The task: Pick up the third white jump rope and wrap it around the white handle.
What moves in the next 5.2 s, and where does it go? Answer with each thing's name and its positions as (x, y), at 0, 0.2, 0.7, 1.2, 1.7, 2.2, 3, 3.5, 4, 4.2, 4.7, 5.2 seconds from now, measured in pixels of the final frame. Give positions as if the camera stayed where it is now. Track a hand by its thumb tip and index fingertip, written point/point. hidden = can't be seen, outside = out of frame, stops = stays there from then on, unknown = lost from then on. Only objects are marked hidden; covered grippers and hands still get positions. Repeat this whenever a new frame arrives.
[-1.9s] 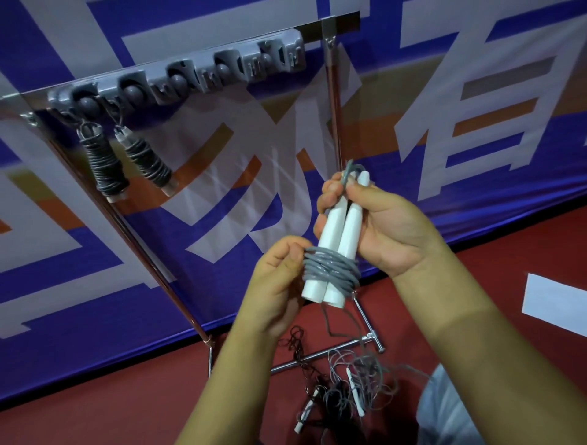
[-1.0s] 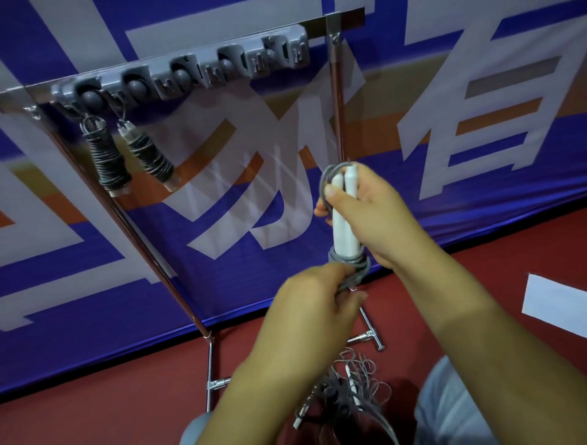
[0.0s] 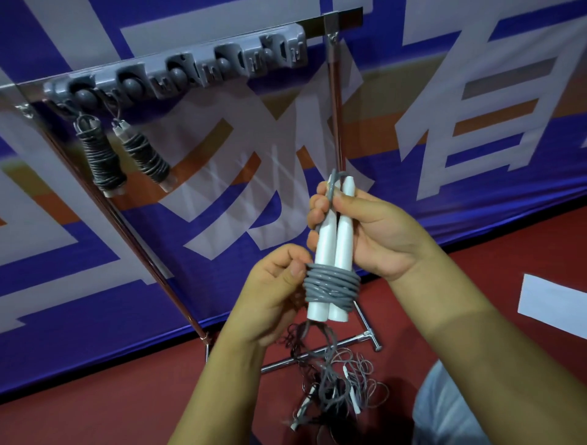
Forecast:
white-handled jump rope with gray cord: (333, 259) (326, 258) (321, 253) (315, 236) (329, 259) (345, 257) (331, 228) (347, 219) (344, 243) (340, 259) (344, 271) (336, 277)
left hand: (316, 267)/(320, 267) (294, 260)/(348, 268) (322, 257)/(331, 271) (338, 264)/(299, 244) (345, 299)/(320, 278) (309, 268)/(315, 266) (349, 252)/(352, 249) (383, 287)/(392, 282) (339, 262)/(344, 276) (324, 258)/(323, 271) (333, 284)/(307, 287) (327, 267)/(298, 273)
right hand: (326, 193)/(320, 189) (329, 188)/(321, 184) (331, 200)/(321, 202) (318, 207)/(313, 212) (329, 228)/(319, 226) (354, 222)/(334, 224) (351, 203)/(346, 202) (357, 201)/(359, 198) (338, 218)/(339, 218) (328, 233)/(326, 231) (337, 239)/(332, 237) (327, 248)/(324, 243)

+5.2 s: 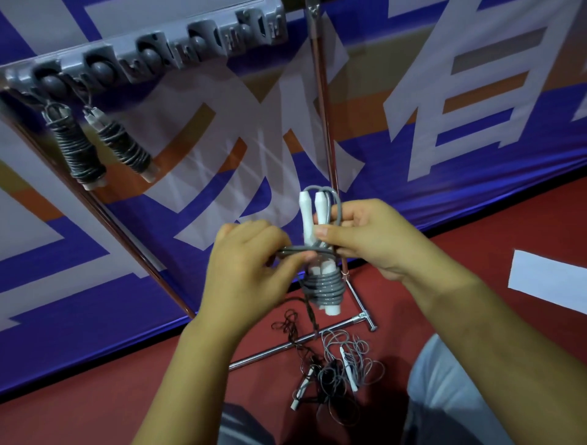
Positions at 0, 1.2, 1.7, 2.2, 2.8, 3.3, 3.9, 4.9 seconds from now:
white-handled jump rope with gray cord: (322, 260) (318, 255) (324, 229) (308, 212) (326, 218) (326, 259) (347, 276) (340, 273)
left hand: (311, 250)/(282, 258) (288, 248)/(297, 256) (308, 241)/(304, 243) (338, 237)/(345, 223) (369, 289)/(361, 281) (311, 255)/(287, 268) (278, 276)/(275, 275) (320, 308)/(324, 270)
right hand: (312, 232)/(309, 226) (336, 213)/(310, 214) (359, 192)/(332, 186) (326, 195)/(321, 183) (331, 203)/(336, 191) (320, 230)/(320, 225) (340, 247)/(336, 241) (336, 245)/(335, 244)

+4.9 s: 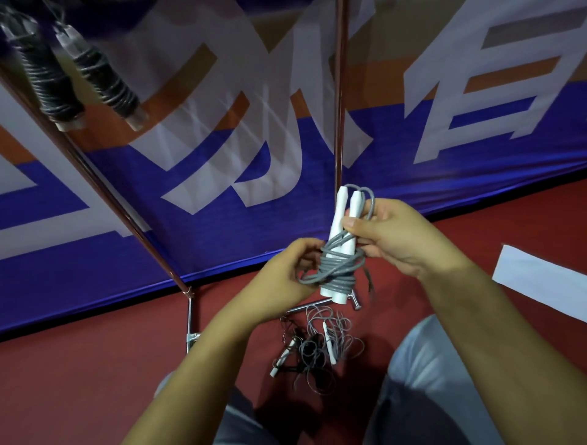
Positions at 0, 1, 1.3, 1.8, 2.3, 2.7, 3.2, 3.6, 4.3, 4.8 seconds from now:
white-handled jump rope with gray cord: (342, 252) (333, 270) (341, 271) (335, 283) (326, 274) (321, 278) (333, 299) (355, 316) (351, 299) (340, 299)
left hand: (316, 287)/(325, 248) (315, 270)/(311, 279) (321, 279)/(322, 282) (318, 275)/(310, 278) (330, 270)/(346, 272) (344, 314)/(315, 276) (344, 322)/(320, 291) (331, 302)/(329, 296) (334, 267)/(335, 280) (340, 275)/(374, 286)
right hand: (342, 223)/(341, 221) (332, 244)/(333, 239) (342, 241)/(341, 236) (336, 246)/(327, 241) (340, 241)/(331, 210) (379, 250)/(345, 218) (346, 265)/(331, 228) (364, 278)/(341, 243) (381, 246)/(357, 211) (370, 252)/(358, 217)

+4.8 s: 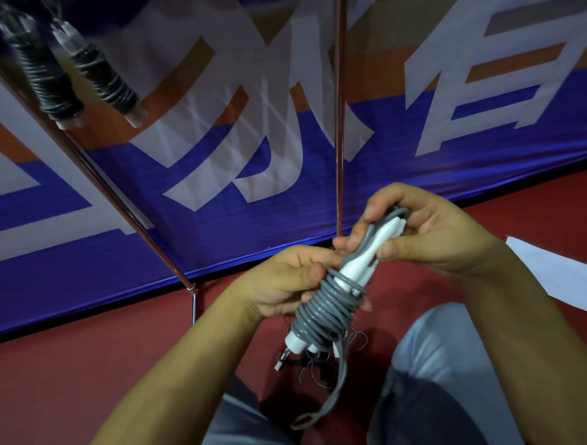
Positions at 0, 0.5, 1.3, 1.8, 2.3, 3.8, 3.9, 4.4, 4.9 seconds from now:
white-handled jump rope with gray cord: (340, 289) (322, 279) (325, 277) (335, 300) (322, 308) (316, 314) (315, 320) (327, 313) (328, 297)
left hand: (340, 266)/(374, 277) (337, 284)/(335, 263) (341, 302)/(335, 262) (321, 305)/(313, 299) (321, 278)/(327, 275) (340, 316)/(322, 293) (330, 317)/(324, 299) (315, 279)/(306, 272) (335, 247)/(351, 232)
right hand: (369, 241)/(357, 207) (361, 254)/(343, 235) (353, 283)/(341, 272) (358, 292)/(367, 288) (359, 297)/(348, 288) (340, 295)/(333, 293) (341, 294)/(331, 296) (348, 295)/(337, 296) (370, 273)/(343, 271)

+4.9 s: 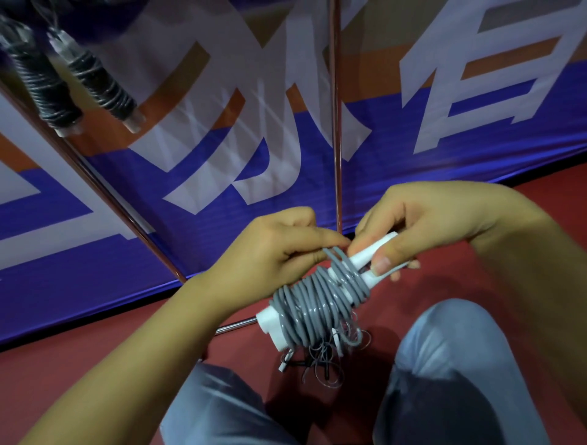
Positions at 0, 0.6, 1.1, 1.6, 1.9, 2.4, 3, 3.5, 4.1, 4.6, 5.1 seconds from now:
white-handled jump rope with gray cord: (328, 295) (308, 251) (317, 171) (329, 190) (332, 227) (321, 276) (323, 328) (329, 307) (300, 269) (306, 278) (306, 268)
left hand: (334, 246)/(349, 231) (318, 208)/(337, 189) (320, 207)/(312, 227) (323, 240)/(325, 223) (313, 243)/(332, 237) (334, 258)/(336, 261) (317, 269)/(321, 247) (323, 261)/(327, 256) (337, 227)/(329, 217) (340, 231)/(349, 222) (316, 233)/(335, 242)
right hand: (369, 271)/(343, 270) (358, 244)/(329, 219) (363, 179)/(343, 165) (355, 186)/(350, 181) (336, 221)/(333, 227) (333, 250)/(326, 256) (342, 304)/(327, 307) (349, 283)/(324, 276) (358, 238)/(324, 222) (356, 268)/(333, 247) (352, 232)/(340, 245)

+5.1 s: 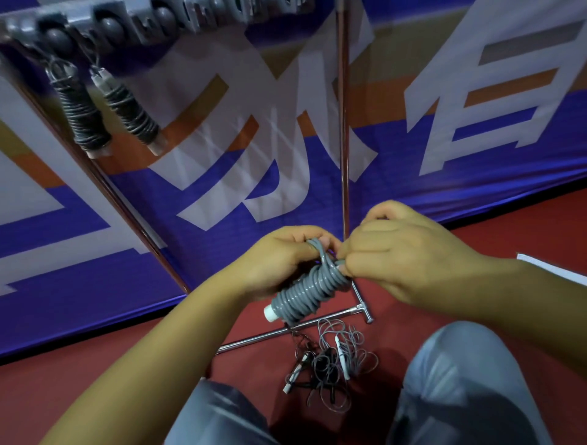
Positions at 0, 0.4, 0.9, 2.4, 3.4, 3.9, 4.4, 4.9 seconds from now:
white-handled jump rope with gray cord: (316, 286) (328, 270) (330, 300) (331, 320) (335, 311) (338, 262) (341, 274) (331, 297)
left hand: (326, 252)/(344, 262) (335, 240)/(330, 247) (342, 274)/(328, 273) (351, 283)/(332, 268) (344, 257)/(352, 251) (334, 238)/(323, 233) (336, 259)/(336, 255) (333, 256)/(342, 248)
right hand: (360, 252)/(349, 265) (345, 267)/(341, 257) (352, 268)/(351, 268) (346, 299)/(340, 294) (352, 297)/(357, 275) (359, 275)/(347, 230) (354, 279)/(347, 253) (353, 290)/(339, 270)

